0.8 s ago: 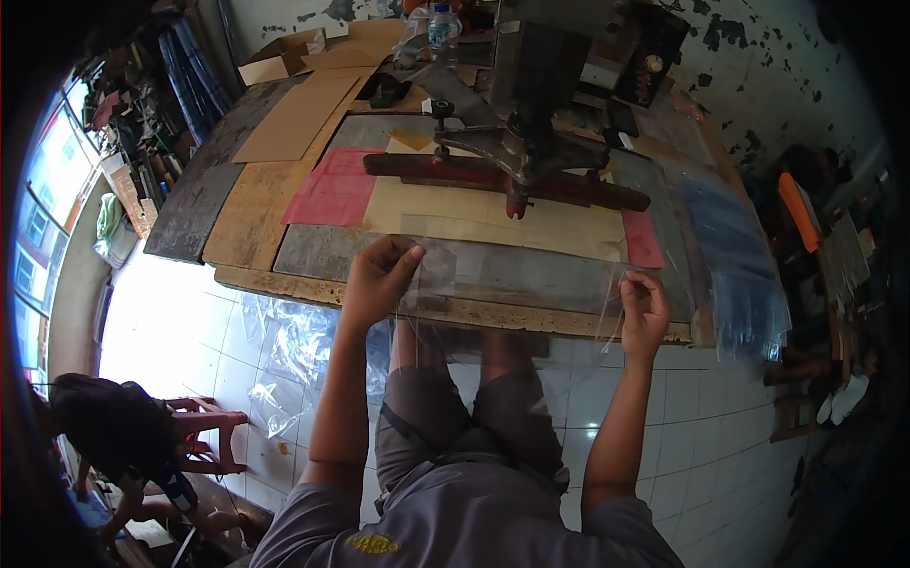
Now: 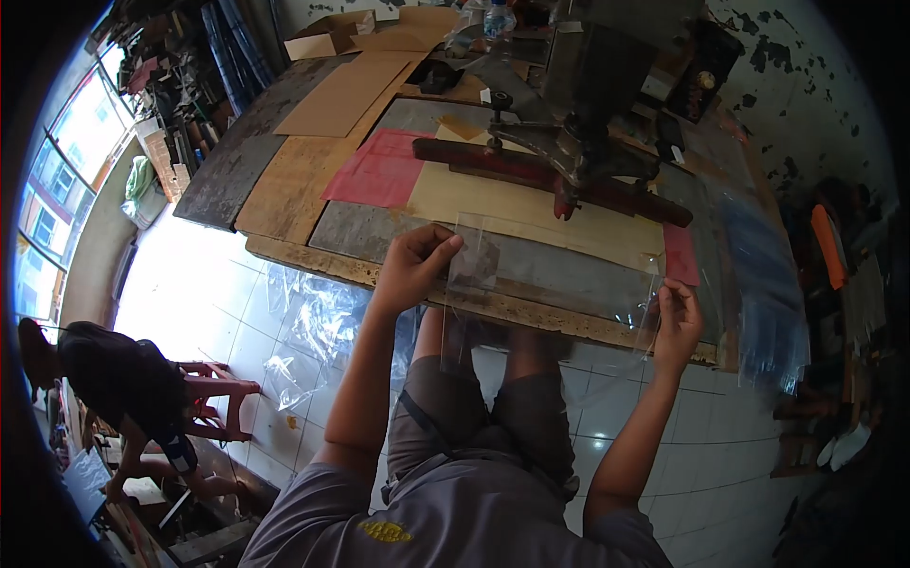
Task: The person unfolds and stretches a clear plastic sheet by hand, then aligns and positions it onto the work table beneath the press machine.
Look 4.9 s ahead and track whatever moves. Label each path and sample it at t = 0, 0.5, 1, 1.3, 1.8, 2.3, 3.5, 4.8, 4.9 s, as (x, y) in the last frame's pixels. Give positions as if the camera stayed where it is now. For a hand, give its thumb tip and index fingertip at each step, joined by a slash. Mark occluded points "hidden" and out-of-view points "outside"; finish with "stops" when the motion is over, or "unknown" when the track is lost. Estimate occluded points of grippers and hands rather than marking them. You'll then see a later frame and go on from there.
left hand: (458, 239)/(456, 249) (458, 243)/(456, 247) (456, 239)/(457, 243) (454, 238)/(457, 240) stops

